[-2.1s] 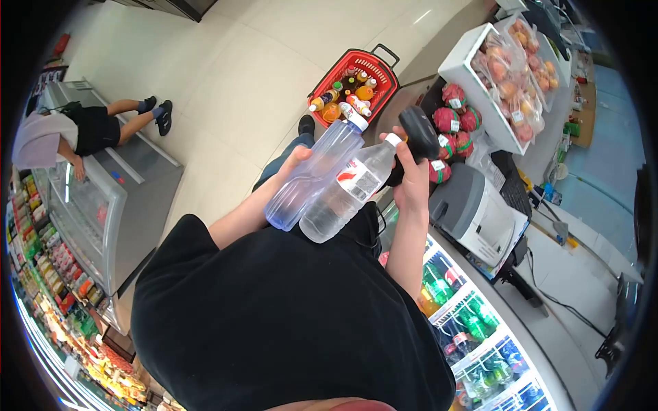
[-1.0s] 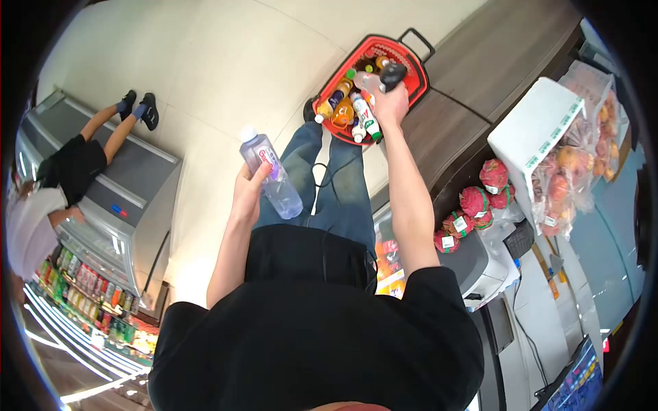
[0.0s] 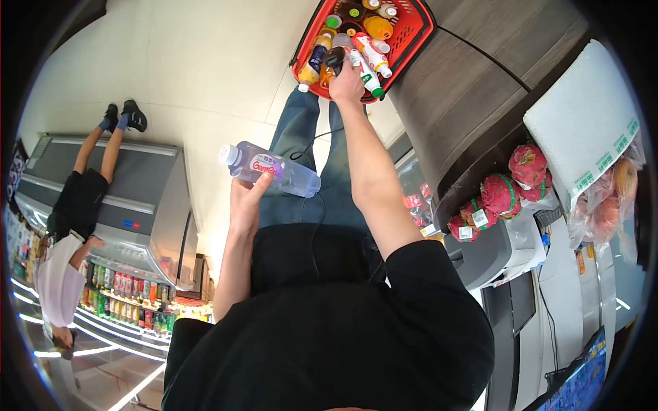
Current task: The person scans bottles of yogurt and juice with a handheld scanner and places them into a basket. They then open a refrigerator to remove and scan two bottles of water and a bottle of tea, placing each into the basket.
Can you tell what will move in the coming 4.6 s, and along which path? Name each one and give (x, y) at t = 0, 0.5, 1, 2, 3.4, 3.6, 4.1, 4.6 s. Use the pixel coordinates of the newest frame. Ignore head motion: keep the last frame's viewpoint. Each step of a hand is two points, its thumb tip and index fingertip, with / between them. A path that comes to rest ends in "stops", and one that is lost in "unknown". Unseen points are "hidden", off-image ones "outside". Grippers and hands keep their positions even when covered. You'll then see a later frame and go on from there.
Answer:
clear water bottle with red and white label: (342, 43) (338, 59) stops
blue-tinted Ganten water bottle: (272, 171) (259, 206) (257, 325) (244, 334) (221, 318) stops
black handheld barcode scanner: (335, 59) (352, 90) (406, 260) (343, 369) (308, 363) stops
left hand: (269, 172)/(266, 159) (236, 208)/(249, 175) (217, 351)/(245, 279) (196, 346)/(257, 316) (218, 355)/(222, 281) (216, 356)/(219, 281) (211, 357)/(214, 283) (217, 358)/(215, 287)
right hand: (333, 76)/(348, 61) (348, 106)/(356, 98) (371, 276)/(380, 259) (341, 369)/(347, 369) (330, 370)/(328, 370) (330, 370)/(328, 370) unknown

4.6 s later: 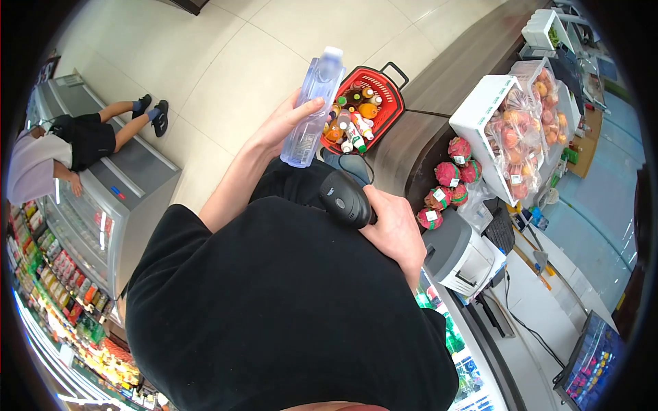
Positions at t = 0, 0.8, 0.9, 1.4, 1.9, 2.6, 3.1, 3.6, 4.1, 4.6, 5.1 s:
blue-tinted Ganten water bottle: (313, 109) (313, 111) (314, 111) (316, 115) (303, 114) (327, 148) (349, 154) (352, 103) (352, 96) (346, 105) (346, 105)
black handheld barcode scanner: (345, 199) (344, 202) (344, 202) (342, 198) (339, 196) (430, 151) (387, 131) (366, 96) (349, 89) (333, 100) (347, 123)
left hand: (323, 98)/(326, 93) (323, 102)/(328, 98) (323, 103)/(327, 97) (318, 106)/(326, 103) (310, 100)/(315, 102) (335, 157)/(345, 135) (348, 161)/(357, 138) (307, 155)/(298, 148) (316, 179)/(306, 166) (314, 178)/(306, 166) (312, 175)/(302, 169)
right hand: (363, 220)/(367, 204) (360, 223)/(364, 205) (358, 221)/(365, 206) (358, 222)/(363, 203) (355, 220)/(363, 202) (399, 157)/(399, 155) (375, 146)/(384, 137) (361, 106)/(373, 101) (344, 97)/(355, 93) (333, 107)/(337, 106) (343, 130)/(348, 125)

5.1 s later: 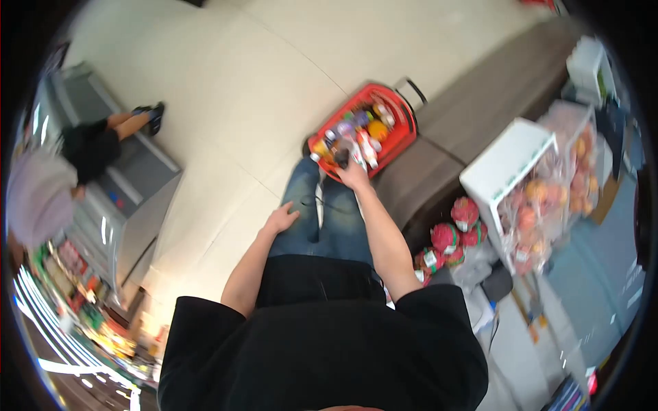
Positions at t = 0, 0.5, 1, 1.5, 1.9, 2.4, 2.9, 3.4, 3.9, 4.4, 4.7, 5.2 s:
black handheld barcode scanner: (342, 157) (336, 191) (247, 248) (210, 284) (200, 277) (190, 306) (185, 322) (194, 335) (197, 342) (194, 337) (191, 343) (193, 348)
left hand: (298, 214)/(290, 203) (288, 289)/(285, 286) (244, 369)/(245, 364) (237, 368)/(239, 363) (210, 361)/(218, 357) (196, 356)/(201, 354) (200, 368)/(202, 364) (209, 373)/(212, 370) (206, 376)/(207, 374) (209, 377)/(210, 374) (217, 378)/(219, 376) (208, 380)/(208, 378)
right hand: (337, 167)/(345, 159) (340, 202)/(351, 191) (255, 258)/(258, 241) (216, 287)/(212, 277) (204, 279)/(201, 272) (194, 308)/(193, 304) (190, 323)/(188, 320) (197, 336)/(196, 334) (199, 343)/(198, 339) (196, 339)/(195, 335) (193, 344)/(192, 340) (195, 349)/(194, 346)

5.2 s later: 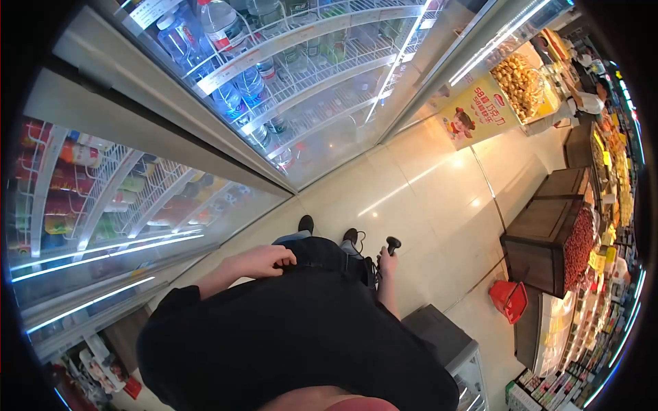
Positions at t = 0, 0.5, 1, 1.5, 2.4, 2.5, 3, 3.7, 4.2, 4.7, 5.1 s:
black handheld barcode scanner: (393, 245) (408, 222) (413, 215) (406, 215) (393, 186) (381, 176) (282, 180) (237, 177) (234, 172) (228, 175) (228, 181)
glass refrigerator door: (293, 67) (293, 67) (293, 67) (293, 67) (293, 67) (293, 67) (293, 67) (293, 67) (293, 67) (293, 67) (352, 17)
left hand: (281, 272)/(293, 265) (326, 291)/(321, 285) (343, 286)/(337, 275) (382, 277)/(383, 265) (362, 268)/(358, 265) (356, 271)/(351, 268) (310, 291)/(313, 284) (278, 314)/(277, 311) (288, 328)/(291, 318) (205, 237)/(177, 222) (198, 198)/(156, 193)
right hand: (384, 246)/(384, 251) (402, 227)/(402, 230) (407, 222)/(408, 225) (401, 223)/(402, 225) (385, 197)/(390, 200) (371, 189)/(376, 191) (278, 197)/(278, 184) (228, 193)/(234, 161) (225, 192)/(234, 164) (229, 192)/(232, 166) (228, 196)/(227, 171)

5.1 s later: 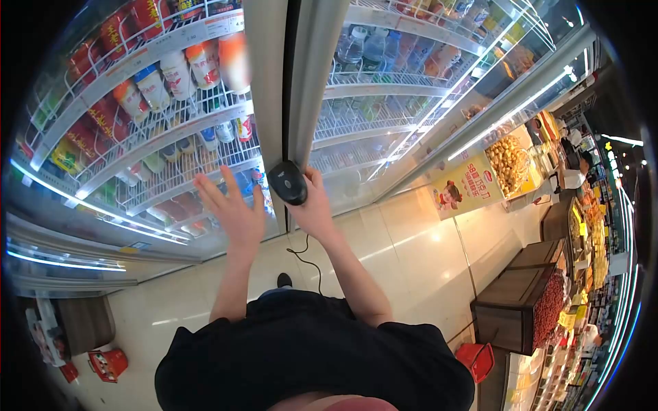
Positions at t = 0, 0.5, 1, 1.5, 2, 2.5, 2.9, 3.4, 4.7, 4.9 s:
black handheld barcode scanner: (288, 183) (292, 198) (391, 299) (468, 342) (484, 352) (490, 332) (491, 327) (492, 324) (477, 339) (471, 342)
glass refrigerator door: (401, 87) (415, 110) (506, 187) (540, 257) (542, 275) (531, 230) (520, 203) (517, 208) (523, 257) (521, 268)
cartoon-printed bottle with large green cap: (373, 101) (373, 101) (373, 101) (373, 101) (373, 101) (373, 101) (373, 101) (382, 100) (422, 286) (418, 306)
left hand: (256, 188)/(224, 165) (251, 199)/(220, 173) (343, 285)/(349, 260) (413, 338)/(424, 313) (455, 342)/(468, 329) (435, 224)/(432, 214) (392, 94)/(377, 80) (397, 98)/(385, 79) (431, 273)/(429, 249) (431, 305)/(426, 275)
right hand: (283, 196)/(290, 174) (289, 212)/(295, 194) (372, 311)/(383, 277) (451, 346)/(454, 333) (472, 363)/(471, 347) (477, 337)/(479, 321) (477, 332)/(484, 313) (477, 328)/(486, 309) (466, 338)/(466, 320) (459, 341)/(458, 313)

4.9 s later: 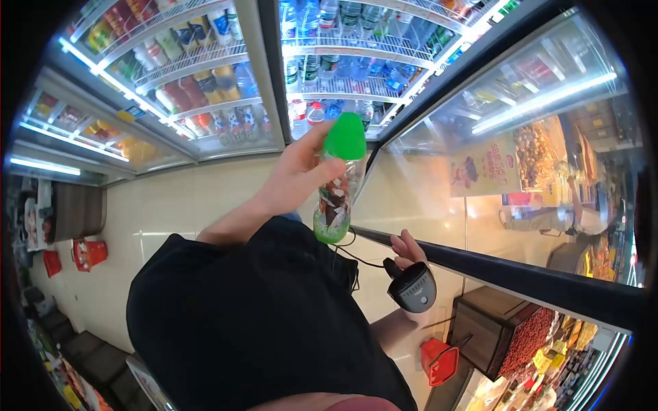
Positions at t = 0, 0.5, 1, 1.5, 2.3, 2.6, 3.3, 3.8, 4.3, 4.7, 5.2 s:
black handheld barcode scanner: (412, 287) (442, 271) (320, 131) (282, 44) (140, 132) (135, 137) (134, 146) (131, 152) (129, 158) (129, 160) (132, 153)
glass refrigerator door: (504, 170) (440, 132) (307, 68) (278, 39) (208, 63) stops
cartoon-printed bottle with large green cap: (338, 180) (251, 170) (159, 152) (122, 156) (139, 148) (136, 153) (135, 161) (134, 165) (131, 166) (134, 161) (135, 158)
left hand: (340, 160)/(346, 123) (232, 166)/(228, 111) (131, 157)/(130, 112) (89, 162)/(101, 125) (106, 131)/(106, 114) (102, 140)/(98, 126) (97, 147)/(94, 142) (95, 154)/(92, 150) (90, 160)/(83, 147) (98, 154)/(85, 137) (94, 150)/(87, 134)
right hand: (393, 273)/(405, 234) (437, 267)/(438, 255) (302, 121)/(321, 112) (266, 43)/(279, 40) (120, 159)/(138, 131) (115, 164)/(134, 137) (112, 172)/(137, 143) (111, 179)/(132, 148) (113, 184)/(127, 150) (116, 187)/(127, 144) (115, 177)/(132, 142)

